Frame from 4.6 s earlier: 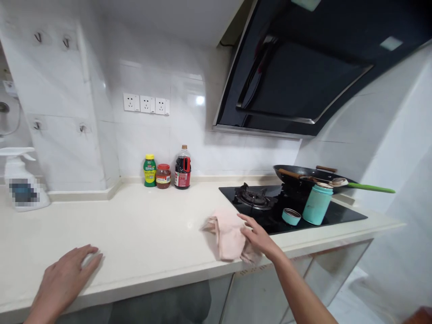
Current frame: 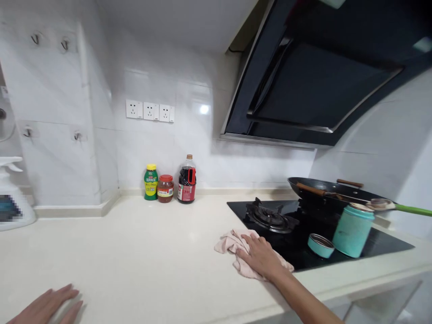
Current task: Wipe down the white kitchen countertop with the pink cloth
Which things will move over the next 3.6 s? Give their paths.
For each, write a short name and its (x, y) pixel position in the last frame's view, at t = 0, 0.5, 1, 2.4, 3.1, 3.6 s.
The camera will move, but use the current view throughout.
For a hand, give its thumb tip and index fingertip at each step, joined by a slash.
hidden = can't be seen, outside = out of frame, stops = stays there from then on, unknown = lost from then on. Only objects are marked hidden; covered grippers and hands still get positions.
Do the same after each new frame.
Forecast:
pink cloth: (248, 254) (211, 218) (158, 239) (219, 257) (208, 283) (275, 291)
right hand: (239, 249)/(242, 237) (200, 215)/(207, 207) (151, 244)/(153, 228) (203, 258)/(211, 236) (201, 290)/(201, 265) (270, 293)/(267, 276)

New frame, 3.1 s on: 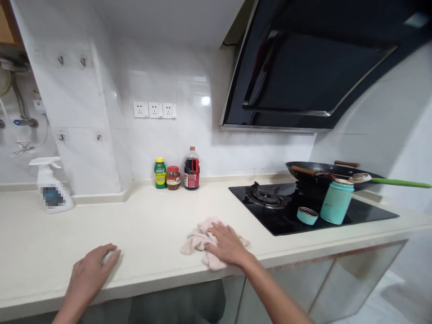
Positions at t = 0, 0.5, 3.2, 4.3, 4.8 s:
pink cloth: (211, 243) (263, 247) (231, 267) hidden (196, 201)
right hand: (206, 247)/(205, 232) (258, 248)/(258, 238) (239, 285)/(222, 254) unknown

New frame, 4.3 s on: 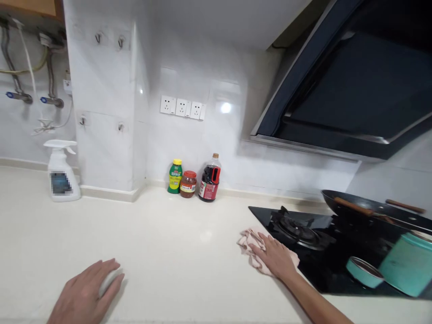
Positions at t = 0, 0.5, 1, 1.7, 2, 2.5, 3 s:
pink cloth: hidden (211, 215) (133, 225) (228, 229) (203, 241) (171, 274) (186, 263)

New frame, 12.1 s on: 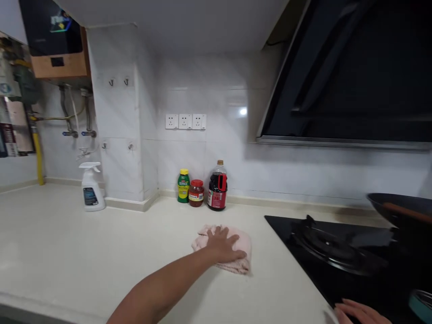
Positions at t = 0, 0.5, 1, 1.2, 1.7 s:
pink cloth: (224, 248) (252, 267) (263, 242) (280, 263) outside
left hand: (248, 255)/(238, 237) (271, 271)/(268, 258) (284, 243)/(272, 231) (314, 273)/(293, 251) outside

